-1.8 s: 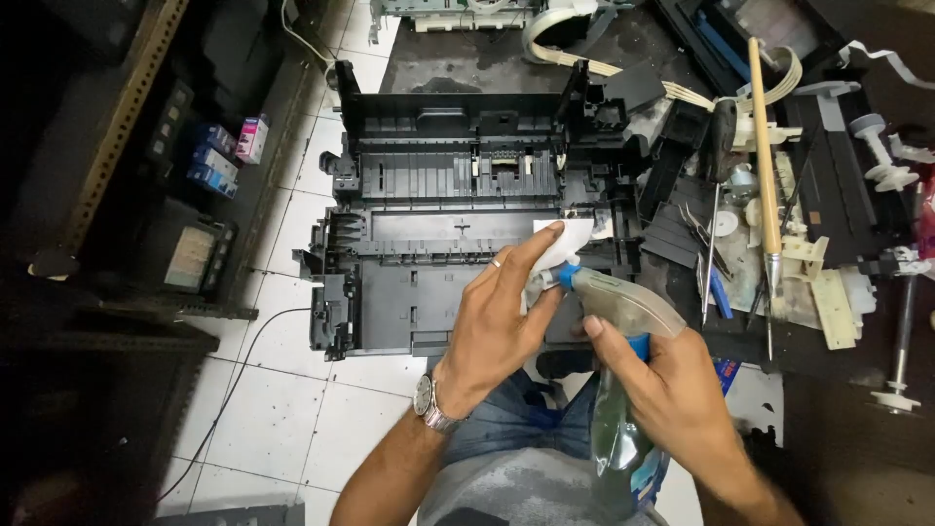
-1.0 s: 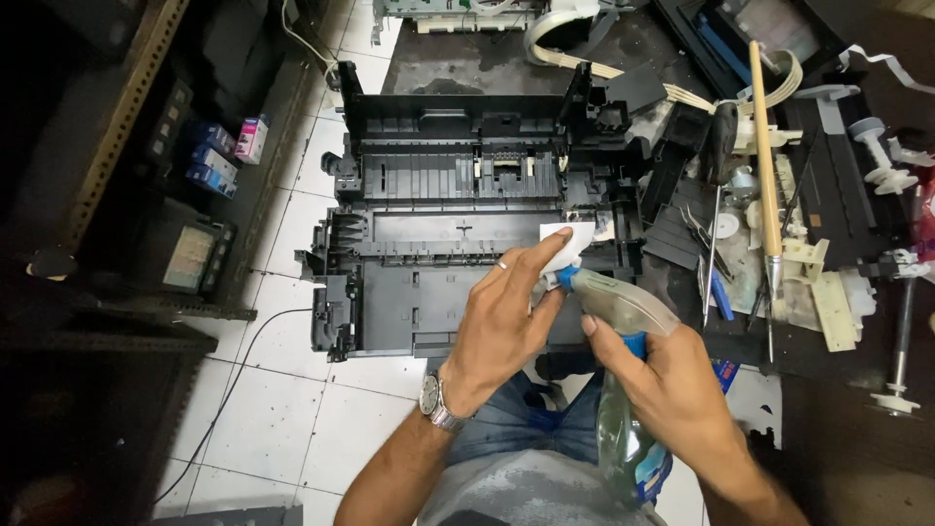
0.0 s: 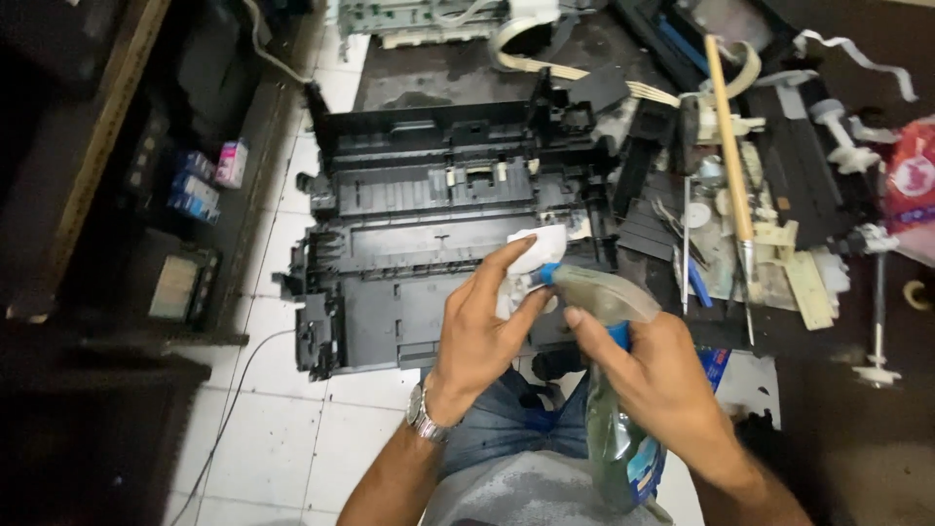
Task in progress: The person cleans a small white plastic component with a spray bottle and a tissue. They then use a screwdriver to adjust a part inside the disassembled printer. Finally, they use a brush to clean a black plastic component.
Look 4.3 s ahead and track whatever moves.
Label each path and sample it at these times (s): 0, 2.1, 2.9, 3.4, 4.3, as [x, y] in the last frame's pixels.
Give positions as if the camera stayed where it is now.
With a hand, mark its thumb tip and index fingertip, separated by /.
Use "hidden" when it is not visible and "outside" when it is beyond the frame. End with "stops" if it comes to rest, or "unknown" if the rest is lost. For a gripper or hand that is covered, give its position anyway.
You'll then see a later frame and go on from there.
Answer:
white tissue: [535, 254] [515, 310] [507, 338] [504, 304] [499, 292]
small white plastic component with grey roller: [523, 285] [517, 297] [526, 310] [541, 304] [546, 297]
left hand: [545, 292]/[529, 239] [538, 301]/[521, 284] [523, 333]/[533, 296] [496, 320]/[504, 285] [491, 302]/[498, 284]

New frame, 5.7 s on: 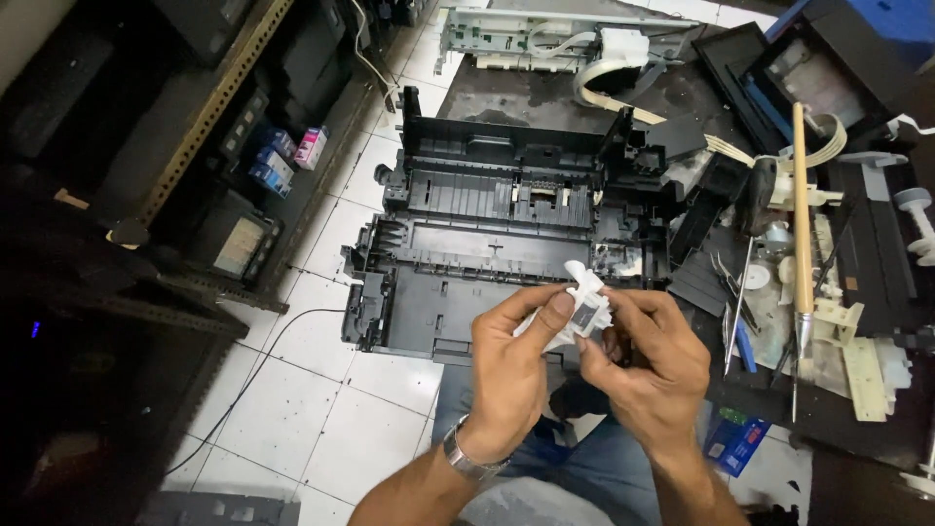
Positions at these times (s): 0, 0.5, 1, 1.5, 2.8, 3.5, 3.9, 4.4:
white tissue: [564, 307] [567, 301] [540, 295] [575, 310] [581, 287] [582, 291] [562, 312] [592, 294]
small white plastic component with grey roller: [587, 314] [590, 310] [592, 310] [599, 317] [603, 301] [593, 296] [590, 299] [600, 297]
left hand: [569, 300]/[574, 288] [575, 320]/[570, 299] [547, 310]/[551, 291] [581, 300]/[583, 289] [583, 304]/[578, 295] [575, 305]/[576, 290] [568, 290]/[569, 277] [585, 311]/[584, 294]
right hand: [584, 330]/[607, 289] [582, 329]/[604, 289] [586, 329]/[611, 285] [588, 332]/[618, 290] [592, 317]/[620, 279] [587, 309]/[604, 268] [580, 317]/[607, 272] [595, 314]/[610, 274]

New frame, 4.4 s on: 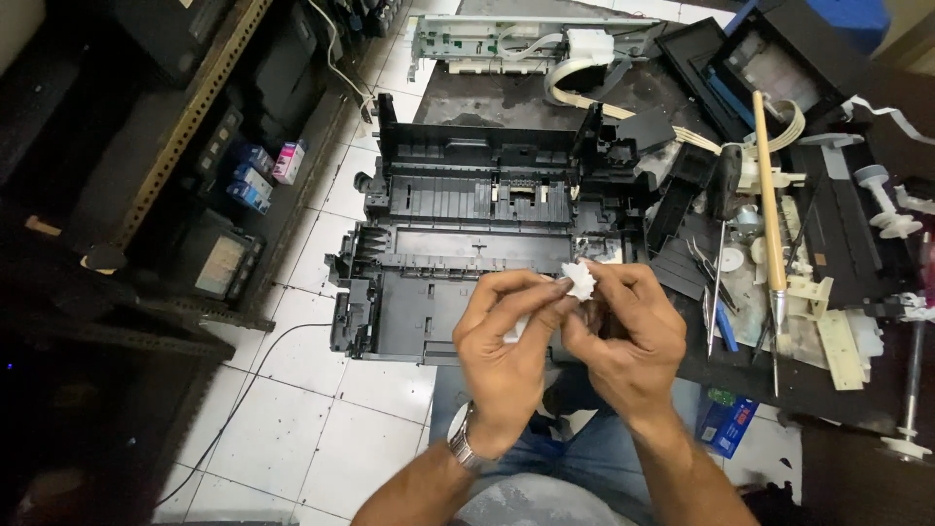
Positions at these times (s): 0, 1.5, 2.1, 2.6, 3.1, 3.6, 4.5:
white tissue: [573, 279] hidden [523, 318] [480, 279] [476, 285] [468, 298] [471, 302]
small white plastic component with grey roller: [581, 283] [597, 293] [555, 278] [509, 255] [499, 262] [492, 276] [493, 279]
black rubber air blower with metal nozzle: hidden hidden outside outside [749, 392] [524, 415] [532, 391]
left hand: [566, 296]/[564, 280] [572, 324]/[579, 308] [551, 313]/[545, 266] [511, 268]/[495, 243] [508, 280]/[506, 249] [495, 294]/[496, 262] [493, 294]/[497, 264]
right hand: [578, 300]/[589, 259] [606, 318]/[572, 279] [554, 308]/[563, 252] outside [888, 353]/[881, 335] [491, 383]/[492, 391] [489, 349]/[498, 361]

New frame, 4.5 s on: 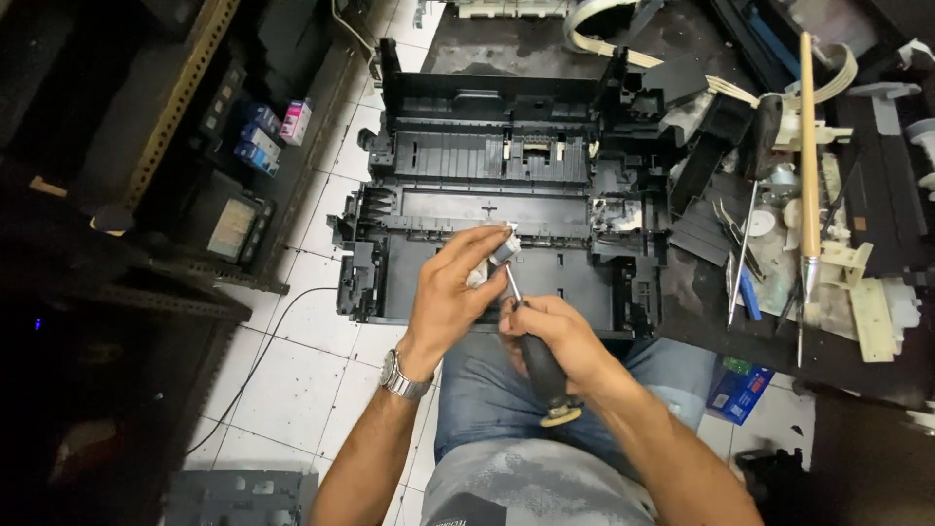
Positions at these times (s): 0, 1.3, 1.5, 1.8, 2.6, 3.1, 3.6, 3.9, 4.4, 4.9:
white tissue: [481, 273] [483, 274] [489, 265] [485, 270] [473, 283] [492, 281] [479, 272] [498, 301] [492, 310] [525, 274]
small white plastic component with grey roller: [504, 250] [510, 251] [510, 250] [515, 258] [501, 251] [518, 255] [515, 251] [542, 292] [547, 298] [551, 287]
black rubber air blower with metal nozzle: [542, 367] [551, 367] [558, 375] [555, 378] [896, 410] outside hidden hidden hidden hidden
left hand: [504, 265]/[509, 233] [509, 265]/[515, 237] [503, 265]/[511, 235] [503, 265]/[520, 240] [502, 263]/[497, 244] [523, 272]/[514, 255] [527, 273]/[511, 234] [543, 313]/[531, 258] [515, 303]/[526, 273] [528, 284]/[527, 266]
right hand: [499, 322]/[508, 334] [505, 319]/[516, 332] [514, 333]/[522, 345] [507, 336]/[515, 351] [850, 372]/[785, 364] outside [865, 396]/[907, 360] [577, 334]/[599, 262] [561, 306]/[563, 280] [556, 302]/[560, 279]

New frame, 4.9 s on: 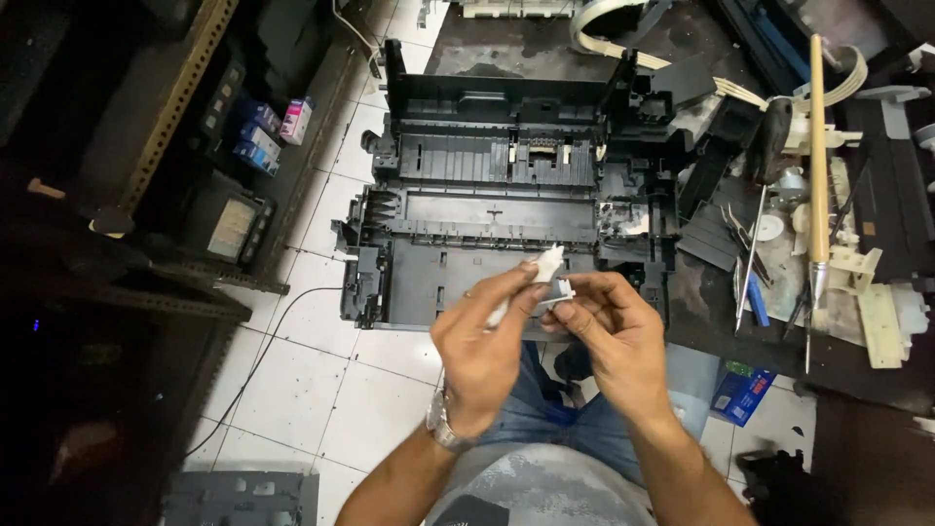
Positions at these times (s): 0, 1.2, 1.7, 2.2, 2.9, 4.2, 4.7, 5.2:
white tissue: [532, 278] [506, 298] [532, 279] [537, 282] [540, 278] [528, 290] [542, 293] [534, 281]
left hand: [534, 288]/[534, 270] [535, 284]/[537, 276] [548, 287]/[544, 263] [534, 266]/[541, 263] [543, 278]/[547, 257] [560, 294]/[554, 268] [558, 296]/[550, 267] [539, 274]/[549, 259]
right hand: [562, 305]/[565, 281] [553, 307]/[556, 284] [558, 296]/[568, 282] [560, 299]/[568, 285] [565, 297]/[571, 283] [574, 294]/[582, 278] [567, 304]/[591, 272] [576, 285]/[579, 259]

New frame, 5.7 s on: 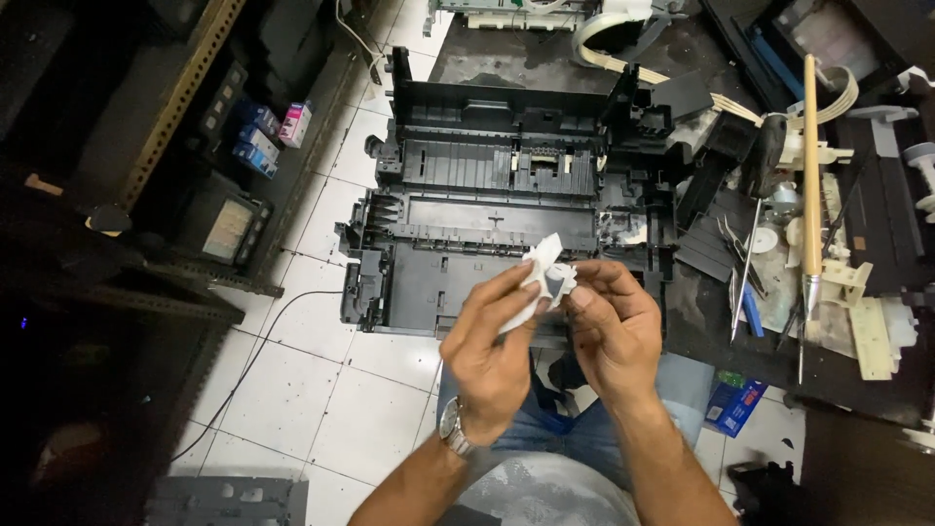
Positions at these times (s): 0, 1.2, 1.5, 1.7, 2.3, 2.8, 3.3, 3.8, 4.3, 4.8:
white tissue: [532, 278] [553, 258] [541, 280] [529, 280] [494, 320] [496, 307] [507, 304] [497, 301] [493, 306] [542, 274]
left hand: [535, 297]/[536, 282] [545, 279]/[546, 253] [553, 274]/[556, 261] [548, 266]/[556, 257] [546, 307]/[527, 281] [546, 282]/[545, 274] [549, 277]/[556, 277] [552, 271]/[551, 273] [489, 273]/[512, 248] [540, 280]/[542, 254]

